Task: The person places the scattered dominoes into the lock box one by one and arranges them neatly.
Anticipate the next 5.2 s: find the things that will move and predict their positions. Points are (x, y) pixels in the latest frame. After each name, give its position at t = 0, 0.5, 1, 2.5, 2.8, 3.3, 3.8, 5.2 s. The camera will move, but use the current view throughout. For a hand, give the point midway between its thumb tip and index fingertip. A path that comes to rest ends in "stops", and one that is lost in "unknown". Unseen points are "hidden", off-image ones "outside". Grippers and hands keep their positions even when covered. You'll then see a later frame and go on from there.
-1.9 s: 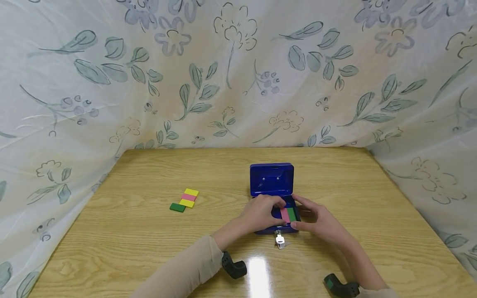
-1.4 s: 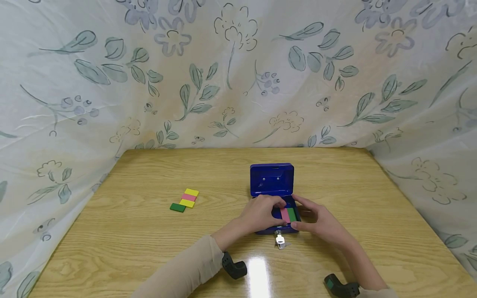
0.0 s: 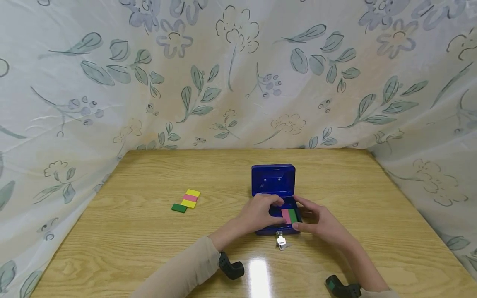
left hand: (287, 214) (278, 210) (255, 209) (180, 203) (178, 204) (178, 205) stops

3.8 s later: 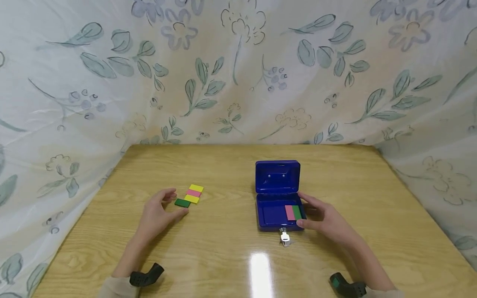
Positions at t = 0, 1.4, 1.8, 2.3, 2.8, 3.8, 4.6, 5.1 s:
green domino: (183, 203) (183, 203) (182, 203) (181, 202) (181, 199) (189, 198) (198, 201) (200, 203)
left hand: (183, 202) (185, 201) (184, 201) (183, 201) (182, 198) (190, 198) (199, 202) (202, 204)

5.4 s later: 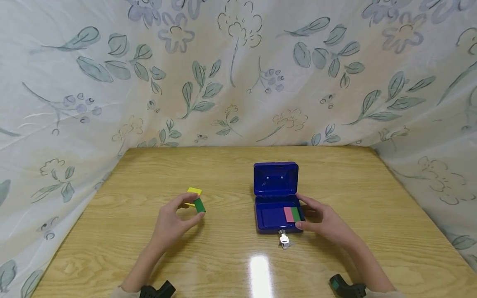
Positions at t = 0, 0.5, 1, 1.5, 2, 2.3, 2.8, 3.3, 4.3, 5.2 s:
green domino: (200, 205) (203, 208) (207, 209) (210, 212) (218, 211) (227, 207) (246, 205) (260, 204) (272, 206) (278, 210)
left hand: (201, 206) (205, 210) (208, 210) (214, 213) (222, 213) (231, 209) (251, 206) (265, 205) (276, 207) (283, 211)

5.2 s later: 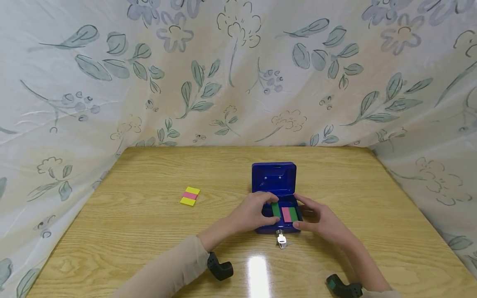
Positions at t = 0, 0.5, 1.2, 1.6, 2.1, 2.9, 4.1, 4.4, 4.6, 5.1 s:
left hand: (281, 212) (283, 213) (284, 214) (284, 215) (283, 215) (283, 215) (266, 207) (241, 206) (229, 207) (207, 203)

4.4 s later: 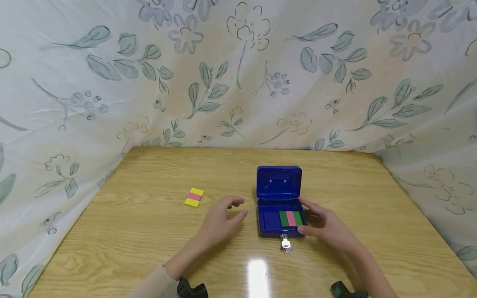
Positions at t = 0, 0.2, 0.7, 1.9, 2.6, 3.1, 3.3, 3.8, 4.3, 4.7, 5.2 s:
left hand: (247, 207) (236, 207) (214, 203) (195, 201) (196, 201) (195, 200) stops

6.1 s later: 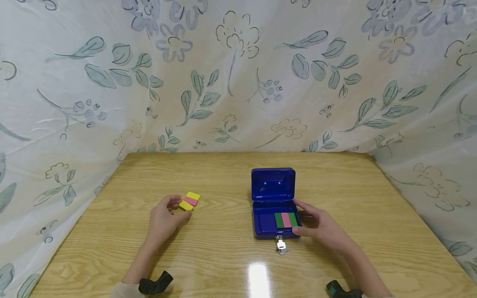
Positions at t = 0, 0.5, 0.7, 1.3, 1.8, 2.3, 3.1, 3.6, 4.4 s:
yellow domino: (186, 206) (185, 202) (186, 202) (188, 204) (190, 205) (195, 205) (210, 210) (227, 210) (253, 212)
left hand: (187, 206) (186, 204) (186, 203) (188, 206) (191, 206) (196, 207) (211, 213) (228, 212) (255, 214)

